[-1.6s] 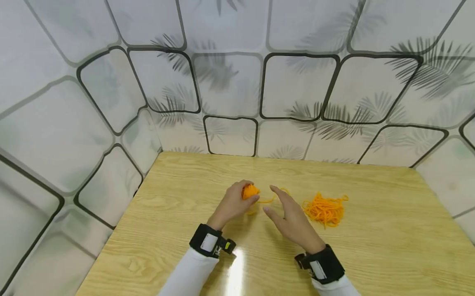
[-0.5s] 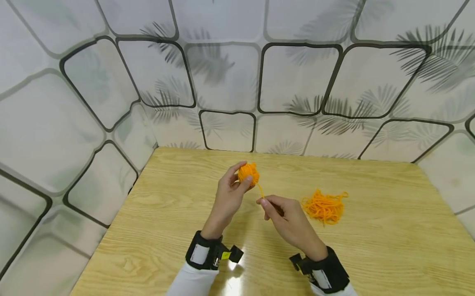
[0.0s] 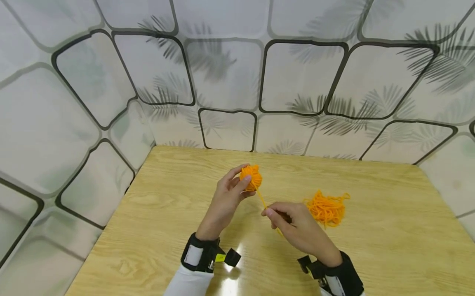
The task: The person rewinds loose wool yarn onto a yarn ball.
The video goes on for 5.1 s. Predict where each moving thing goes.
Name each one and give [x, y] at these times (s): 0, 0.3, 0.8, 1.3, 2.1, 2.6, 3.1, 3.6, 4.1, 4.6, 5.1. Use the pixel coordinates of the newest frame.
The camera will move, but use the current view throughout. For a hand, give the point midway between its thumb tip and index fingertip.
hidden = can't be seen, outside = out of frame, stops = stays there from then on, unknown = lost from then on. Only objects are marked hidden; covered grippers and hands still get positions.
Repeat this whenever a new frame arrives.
orange yarn ball: [251, 178] [259, 188] [270, 218] [261, 201] [262, 191] [270, 208] [264, 206] [260, 192] [260, 188] [269, 204] [267, 199]
pile of loose orange yarn: [327, 209] [327, 209] [327, 209] [327, 209] [327, 209] [327, 209] [327, 209] [317, 214] [309, 216] [291, 228] [296, 235]
left hand: [250, 171] [258, 179] [274, 213] [264, 197] [260, 184] [270, 203] [268, 202] [260, 184] [256, 180] [268, 196] [272, 197]
right hand: [266, 215] [269, 212] [280, 201] [274, 202] [263, 213] [277, 208] [273, 203] [263, 210] [260, 212] [273, 202] [279, 196]

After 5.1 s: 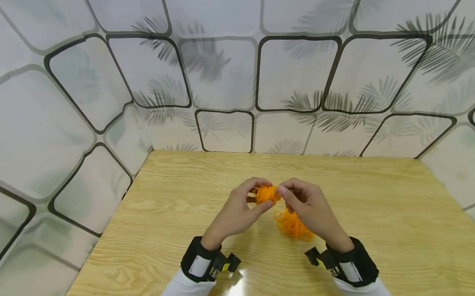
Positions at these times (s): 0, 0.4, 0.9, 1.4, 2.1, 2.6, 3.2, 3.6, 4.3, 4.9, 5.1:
orange yarn ball: [268, 196] [255, 179] [259, 179] [258, 179] [276, 206] [253, 182] [244, 182] [258, 192] [270, 217] [256, 191] [256, 189]
pile of loose orange yarn: [295, 224] [295, 224] [295, 224] [295, 224] [295, 224] [295, 224] [304, 222] [303, 220] [292, 228] [302, 213] [302, 213]
left hand: [272, 193] [254, 175] [256, 174] [253, 173] [274, 198] [250, 178] [240, 178] [254, 186] [271, 207] [254, 185] [253, 182]
right hand: [279, 192] [264, 209] [261, 212] [275, 192] [280, 189] [267, 191] [264, 202] [263, 210] [271, 202] [261, 211] [260, 214]

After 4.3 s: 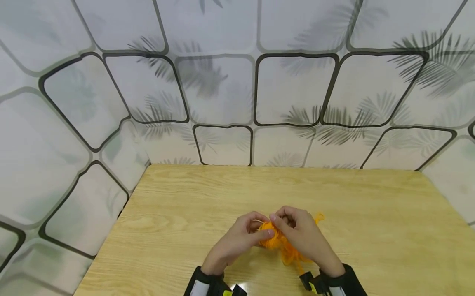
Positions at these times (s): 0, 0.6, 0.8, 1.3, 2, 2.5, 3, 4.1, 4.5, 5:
orange yarn ball: [270, 235] [256, 208] [255, 206] [264, 226] [258, 222] [250, 203] [266, 229] [249, 208] [252, 203] [265, 229]
pile of loose orange yarn: [294, 248] [303, 232] [303, 232] [293, 248] [292, 251] [295, 244] [292, 254] [296, 262] stops
left hand: [272, 225] [253, 201] [252, 199] [264, 218] [262, 215] [245, 195] [265, 218] [248, 201] [247, 198] [264, 220]
right hand: [271, 220] [261, 230] [260, 234] [269, 227] [270, 221] [257, 239] [273, 219] [261, 233] [258, 240] [272, 224]

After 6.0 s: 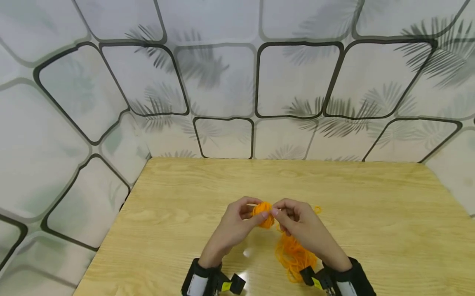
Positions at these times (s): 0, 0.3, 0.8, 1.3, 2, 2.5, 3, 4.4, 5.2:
orange yarn ball: [263, 215] [260, 201] [267, 208] [278, 228] [254, 203] [249, 194] [253, 209] [246, 198] [265, 227]
pile of loose orange yarn: [296, 255] [296, 255] [296, 255] [298, 254] [289, 238] [294, 236] [291, 241] [299, 230] [297, 242]
left hand: [265, 207] [256, 195] [263, 199] [277, 218] [255, 197] [243, 184] [254, 199] [245, 193] [267, 219]
right hand: [271, 212] [264, 223] [269, 223] [280, 215] [265, 223] [258, 229] [268, 212] [258, 232] [275, 209]

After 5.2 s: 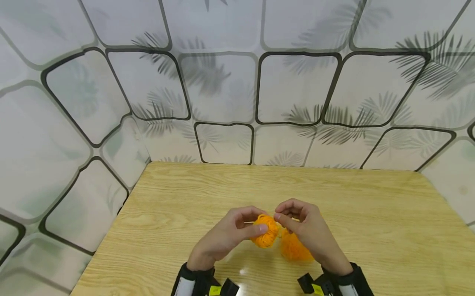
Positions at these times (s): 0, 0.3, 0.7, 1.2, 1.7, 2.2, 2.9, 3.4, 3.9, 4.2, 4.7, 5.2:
orange yarn ball: [265, 231] [266, 239] [258, 220] [245, 200] [254, 211] [266, 228] [266, 227] [253, 205] [247, 197] [248, 200] [263, 222] [270, 233]
pile of loose orange yarn: [297, 246] [295, 245] [295, 245] [295, 245] [295, 245] [299, 246] [298, 244] [286, 248] stops
left hand: [267, 223] [271, 230] [262, 209] [243, 191] [254, 200] [270, 221] [269, 222] [251, 199] [243, 191] [244, 192] [265, 212] [272, 225]
right hand: [275, 213] [277, 211] [273, 214] [259, 229] [265, 222] [276, 211] [276, 211] [263, 221] [255, 229] [258, 228] [273, 215] [278, 211]

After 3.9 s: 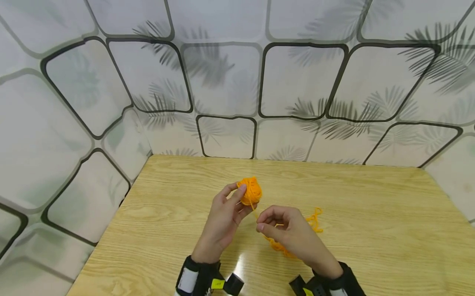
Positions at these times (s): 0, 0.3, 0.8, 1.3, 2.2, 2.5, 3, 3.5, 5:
orange yarn ball: [249, 192] [250, 194] [266, 217] [272, 228] [255, 198] [247, 190] [253, 202] [263, 226] [248, 195]
left hand: [246, 185] [247, 187] [267, 207] [275, 220] [253, 189] [243, 183] [250, 193] [265, 215] [249, 187]
right hand: [258, 224] [260, 222] [275, 210] [280, 206] [264, 222] [262, 225] [269, 213] [277, 205] [271, 218]

